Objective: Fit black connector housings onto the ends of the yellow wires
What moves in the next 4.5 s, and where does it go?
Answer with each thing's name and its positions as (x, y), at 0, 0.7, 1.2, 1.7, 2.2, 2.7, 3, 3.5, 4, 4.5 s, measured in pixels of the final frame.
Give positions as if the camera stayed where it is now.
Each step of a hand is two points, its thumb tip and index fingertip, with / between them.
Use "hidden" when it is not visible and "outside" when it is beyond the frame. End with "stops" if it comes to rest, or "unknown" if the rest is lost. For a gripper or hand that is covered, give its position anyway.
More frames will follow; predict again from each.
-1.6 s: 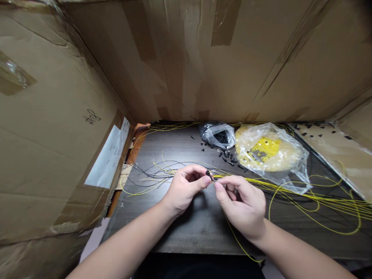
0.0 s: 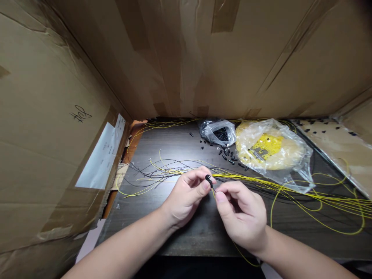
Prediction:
black connector housing: (208, 179) (211, 178) (209, 177) (212, 179) (212, 177) (211, 178) (213, 181) (206, 172) (200, 168) (202, 169)
left hand: (213, 186)/(212, 189) (216, 184)/(213, 187) (214, 182)/(210, 186) (216, 184)/(212, 188) (216, 183)/(211, 187) (215, 184)/(210, 186) (218, 188)/(212, 187) (209, 178)/(205, 176) (204, 174)/(201, 172) (206, 175)/(202, 172)
right hand: (218, 196)/(217, 198) (218, 191)/(218, 193) (217, 193)/(216, 197) (218, 193)/(217, 196) (217, 195)/(216, 200) (221, 192)/(220, 183) (223, 187)/(222, 176) (212, 190)/(212, 193) (210, 189)/(210, 197) (209, 190)/(212, 201)

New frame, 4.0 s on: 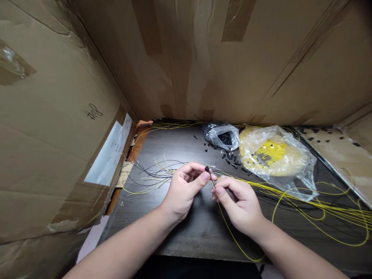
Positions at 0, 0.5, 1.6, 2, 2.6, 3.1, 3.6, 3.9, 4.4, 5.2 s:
black connector housing: (207, 169) (208, 170) (210, 171) (210, 171) (212, 174) (207, 167) (197, 156) (199, 159) (206, 167) (214, 176)
yellow wire: (245, 255) (246, 258) (246, 263) (247, 265) (248, 270) (248, 264) (244, 251) (244, 256) stops
small yellow plastic insert: hidden hidden hidden hidden hidden hidden hidden hidden (259, 142) (224, 181)
left hand: (211, 175)/(207, 173) (212, 176)/(208, 173) (214, 178)/(210, 175) (214, 177)/(210, 175) (216, 179)/(211, 176) (211, 172)/(206, 169) (198, 160)/(198, 156) (201, 164)/(201, 160) (207, 171)/(207, 163) (215, 182)/(217, 174)
right hand: (215, 190)/(216, 198) (214, 191)/(217, 202) (213, 194)/(218, 204) (214, 193)/(219, 204) (213, 195)/(221, 205) (239, 166)/(235, 162) (256, 156)/(255, 153) (251, 153)/(251, 153) (263, 146)/(256, 143) (226, 186)/(230, 181)

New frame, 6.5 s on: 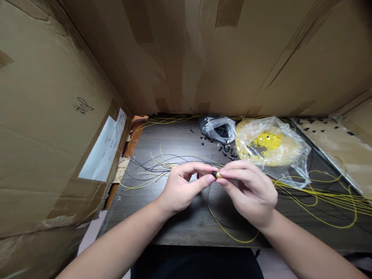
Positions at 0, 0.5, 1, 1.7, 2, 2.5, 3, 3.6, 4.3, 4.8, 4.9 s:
small yellow plastic insert: (219, 175) (219, 177) (218, 177) (219, 179) (223, 177) hidden hidden hidden hidden hidden (237, 138)
left hand: (214, 178)/(217, 171) (214, 180)/(217, 173) (215, 182)/(217, 178) (215, 183)/(217, 175) (216, 183)/(218, 176) (214, 181)/(215, 173) (215, 179)/(216, 170) (218, 178)/(217, 171) (216, 178)/(214, 175) (215, 176)/(212, 172) (213, 175)/(211, 170)
right hand: (220, 180)/(221, 176) (220, 182)/(221, 179) (219, 181)/(219, 179) (220, 184)/(223, 179) (224, 182)/(224, 176) (238, 184)/(222, 179) (222, 177)/(219, 173) (222, 177)/(222, 173) (222, 178)/(217, 172) (241, 179)/(233, 151) (241, 174)/(239, 146)

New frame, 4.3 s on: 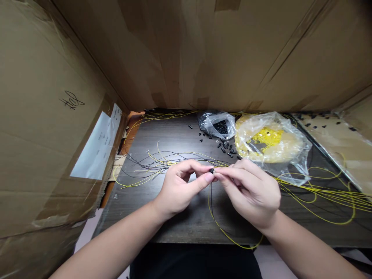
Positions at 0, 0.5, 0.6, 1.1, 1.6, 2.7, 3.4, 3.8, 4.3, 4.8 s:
black connector housing: (212, 171) (209, 169) (208, 168) (209, 168) (209, 168) (208, 173) (198, 161) (197, 157) stops
yellow wire: (240, 246) (241, 248) (241, 248) (242, 252) (241, 254) (241, 248) (236, 230) (241, 246) (240, 252) (238, 252)
small yellow plastic insert: hidden hidden (236, 135) (216, 171) (215, 173) (211, 170) (200, 160) stops
left hand: (213, 177)/(211, 173) (212, 175)/(209, 171) (210, 174)/(209, 169) (210, 175)/(210, 168) (210, 175)/(210, 167) (209, 179)/(210, 179) (195, 167)/(201, 158) (196, 159)/(196, 154) (199, 159)/(198, 155) (200, 160)/(199, 156)
right hand: (220, 177)/(214, 171) (240, 178)/(232, 149) (239, 172)/(238, 143) (221, 176)/(222, 170) (216, 177)/(218, 172) (212, 177)/(213, 178) (201, 164)/(199, 162) (222, 127)/(218, 127) (216, 130)/(217, 131) (222, 126)/(218, 122)

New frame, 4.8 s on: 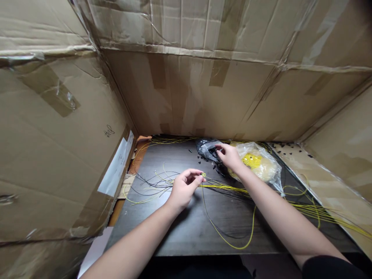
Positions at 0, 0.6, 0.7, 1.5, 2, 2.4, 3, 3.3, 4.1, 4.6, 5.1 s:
black connector housing: (203, 176) (209, 180) (210, 181) (210, 182) (211, 182) (211, 183) (211, 184) (210, 185) (206, 176) (197, 170) (200, 171)
yellow wire: (235, 248) (236, 245) (237, 244) (237, 245) (238, 246) (238, 246) (238, 244) (238, 245) (239, 247) (240, 238) (239, 239)
small yellow plastic insert: (204, 175) (209, 179) (210, 180) (210, 182) (211, 182) (211, 183) (212, 184) (211, 184) (206, 176) (197, 169) (200, 170)
small black plastic cap: (217, 148) (213, 180) (213, 181) (213, 181) (214, 182) (214, 183) hidden hidden hidden hidden hidden
left hand: (204, 177)/(202, 174) (208, 182)/(208, 178) (209, 184)/(209, 179) (210, 185)/(209, 184) (212, 186)/(209, 186) (212, 186)/(209, 187) (212, 187)/(210, 186) (211, 188)/(209, 188) (208, 178)/(204, 176) (199, 171)/(196, 170) (202, 173)/(199, 171)
right hand: (218, 152)/(214, 148) (215, 184)/(213, 180) (215, 184)/(213, 180) (215, 183)/(214, 182) (215, 184)/(213, 183) (215, 184)/(215, 186) (215, 186)/(214, 190) (214, 186)/(214, 193) (213, 177)/(211, 182) (199, 198)/(197, 195) (200, 197)/(198, 196)

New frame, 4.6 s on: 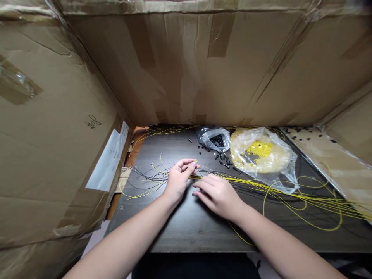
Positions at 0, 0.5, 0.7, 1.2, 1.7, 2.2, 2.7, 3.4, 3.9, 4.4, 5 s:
black connector housing: (195, 162) (198, 163) (202, 167) (208, 176) stops
yellow wire: (242, 239) (241, 240) (241, 244) (242, 248) (243, 248) (243, 250) (242, 248) (242, 247) (242, 246) (242, 245) (244, 248)
thin black wire: hidden hidden (227, 225) (226, 231) (228, 233) (226, 233) (224, 231) (224, 231) (222, 229) (220, 227) (220, 231)
small yellow plastic insert: (195, 161) (198, 162) (202, 166) (209, 175) stops
left hand: (196, 164)/(195, 161) (200, 166)/(198, 163) (203, 170)/(202, 167) (207, 179)/(207, 177) (208, 181)/(209, 180) (208, 183)/(212, 179) (207, 179)/(210, 173) (207, 179)/(209, 173) (205, 183)/(211, 178) (202, 185)/(212, 179) (206, 180)/(205, 178)
right hand: (197, 194)/(195, 190) (198, 193)/(196, 191) (213, 176)/(210, 171) (214, 179)/(208, 172) (213, 180)/(208, 178) (212, 175)/(209, 183) (211, 177)/(206, 173) (212, 177)/(207, 173) (210, 176)/(210, 183) (211, 175)/(214, 183) (213, 179)/(210, 182)

